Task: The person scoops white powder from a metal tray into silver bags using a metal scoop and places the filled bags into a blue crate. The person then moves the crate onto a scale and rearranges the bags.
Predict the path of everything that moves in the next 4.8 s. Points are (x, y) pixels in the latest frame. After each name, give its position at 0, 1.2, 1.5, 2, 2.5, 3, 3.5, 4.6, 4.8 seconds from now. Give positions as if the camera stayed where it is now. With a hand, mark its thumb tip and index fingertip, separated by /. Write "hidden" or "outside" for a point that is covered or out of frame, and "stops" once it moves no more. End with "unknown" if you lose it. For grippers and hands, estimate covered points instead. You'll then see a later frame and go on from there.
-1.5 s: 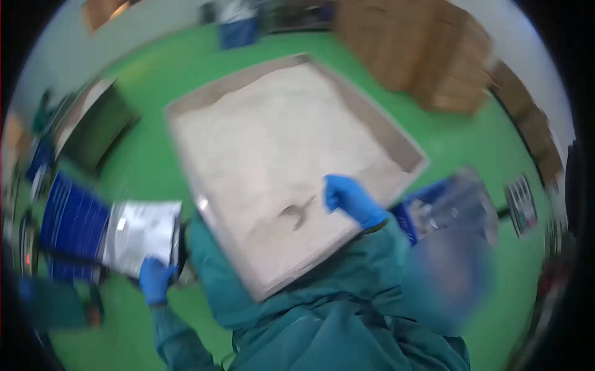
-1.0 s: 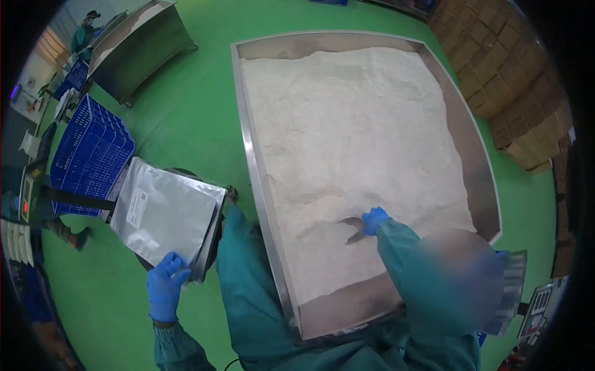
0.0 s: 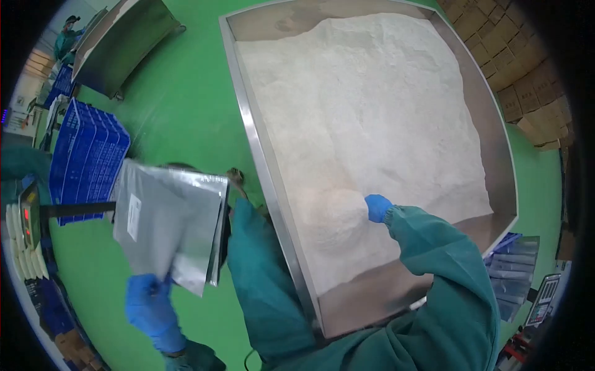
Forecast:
metal scoop: (338, 210) (454, 172) (439, 186) (417, 205) (442, 182) (383, 234) (404, 170) (379, 209) (379, 209)
silver foil bag: (153, 223) (368, 197) (370, 188) (373, 192) (371, 198) (370, 191) (365, 199) (432, 341) outside
left hand: (158, 283)/(153, 283) (356, 174)/(351, 174) (350, 165)/(343, 170) (354, 181)/(348, 180) (350, 176)/(345, 176) (348, 170)/(340, 171) (348, 174)/(342, 175) (414, 359)/(395, 356) (512, 357)/(492, 357)
right hand: (361, 208)/(363, 204) (480, 189)/(481, 185) (373, 199)/(372, 193) (455, 228)/(448, 218) (472, 193)/(473, 193) (405, 233)/(407, 231) (428, 190)/(434, 183) (486, 318)/(483, 318) unknown

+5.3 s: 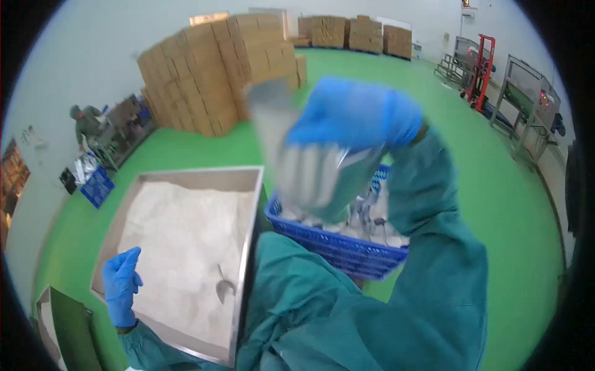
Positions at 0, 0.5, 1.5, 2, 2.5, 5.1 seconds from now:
silver foil bag: (302, 158) (393, 150) (376, 174) stops
silver foil bag: outside outside outside outside outside (126, 264)
left hand: (135, 255)/(134, 251) (151, 245)/(143, 256) (228, 248)/(201, 226) unknown
right hand: (298, 139)/(308, 136) (391, 116)/(396, 117) (226, 218)/(199, 230) unknown

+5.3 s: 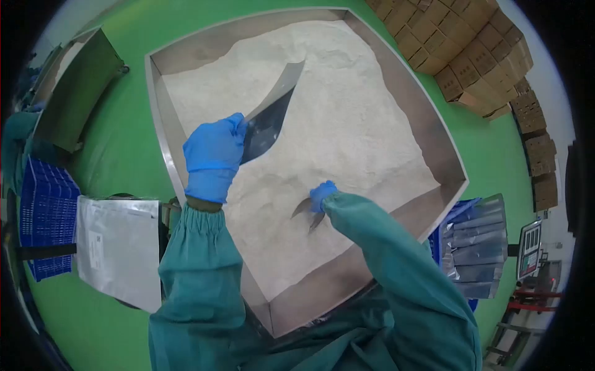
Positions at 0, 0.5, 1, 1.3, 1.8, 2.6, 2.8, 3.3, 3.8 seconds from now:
metal scoop: (308, 212) (377, 127) (304, 220) (353, 202) (365, 161) (323, 175) (321, 163) (327, 164) (333, 164)
silver foil bag: (270, 116) (257, 111) (268, 114) (246, 162) (276, 192) (268, 183) (271, 192) (268, 181) (263, 173)
left hand: (244, 123)/(237, 120) (234, 122)/(232, 113) (242, 133)/(234, 119) (289, 180)/(280, 172) (252, 173)/(251, 174) (249, 168)/(246, 170) (246, 167)/(244, 168) stops
right hand: (315, 205)/(318, 194) (379, 138)/(381, 135) (322, 212)/(322, 207) (377, 208)/(375, 199) (381, 161)/(389, 158) (329, 177)/(340, 176) (329, 160)/(341, 159) (304, 223)/(305, 217) (333, 170)/(339, 168)

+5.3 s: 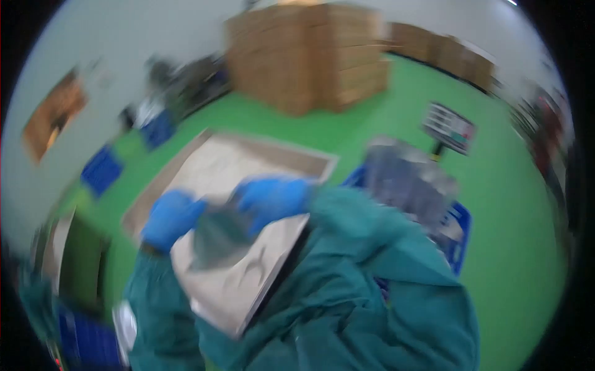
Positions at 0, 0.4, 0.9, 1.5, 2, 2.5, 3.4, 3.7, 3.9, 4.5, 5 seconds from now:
silver foil bag: (219, 237) (374, 181) (488, 192) (453, 209) (457, 205) (457, 206) (452, 194) (452, 199) (451, 206) stops
left hand: (204, 204)/(195, 217) (161, 142)/(161, 165) (253, 178)/(244, 180) (319, 177)/(308, 182) (360, 197)/(351, 182) (355, 186)/(343, 182) (346, 186)/(333, 176) (345, 189)/(338, 178) (344, 188)/(339, 179) (287, 171)/(266, 148) (162, 281)/(154, 284)
right hand: (249, 223)/(250, 209) (359, 171)/(366, 163) (494, 152)/(502, 155) (463, 184)/(467, 189) (472, 214)/(464, 210) (460, 219)/(451, 215) (446, 213)/(449, 219) (421, 218)/(423, 226) (421, 216)/(422, 222) (454, 185)/(449, 176) (300, 191)/(280, 203)

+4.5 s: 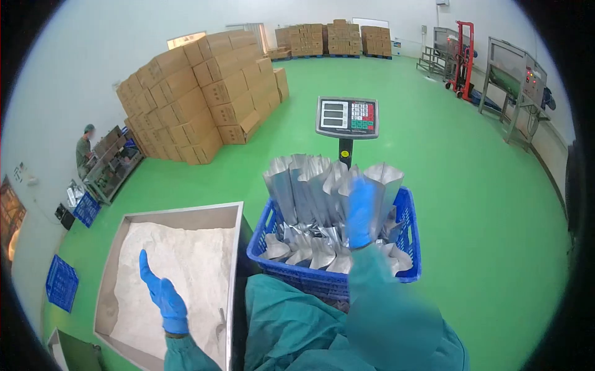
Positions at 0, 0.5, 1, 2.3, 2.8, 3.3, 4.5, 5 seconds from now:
metal scoop: (221, 330) (221, 330) (219, 335) hidden hidden (382, 152) (218, 331) (167, 327)
silver foil bag: hidden hidden outside hidden hidden (112, 350) (133, 321) (165, 342)
left hand: (163, 277)/(144, 256) outside outside unknown
right hand: (364, 190)/(354, 181) (187, 286)/(180, 300) (188, 321)/(192, 315) unknown

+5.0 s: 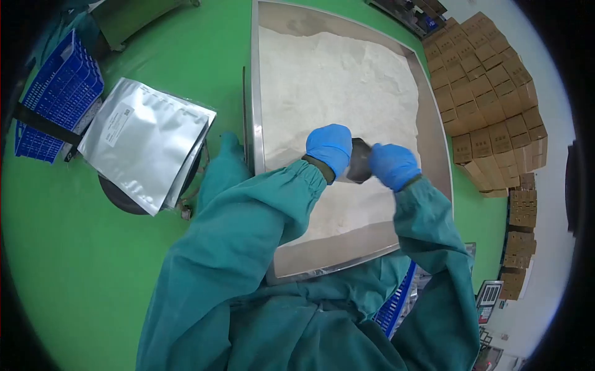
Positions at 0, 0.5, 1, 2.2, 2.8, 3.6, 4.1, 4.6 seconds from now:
metal scoop: (359, 160) (360, 161) (361, 163) (370, 164) (331, 194) stops
silver foil bag: (348, 169) (331, 143) (325, 138) (327, 138) (328, 143) (391, 258) (455, 227) (468, 233)
left hand: (342, 145)/(338, 145) (311, 128)/(308, 128) (313, 129)/(312, 132) (313, 128)/(311, 130) (311, 126)/(302, 130) (348, 244)/(347, 238) (502, 143)/(489, 138) (355, 163)/(337, 172)
right hand: (376, 159)/(380, 157) (312, 188)/(312, 182) (391, 154)/(391, 156) (398, 157)/(397, 158) (349, 154)/(360, 153) (436, 240)/(427, 254) (473, 238)/(470, 225) (484, 226)/(481, 208)

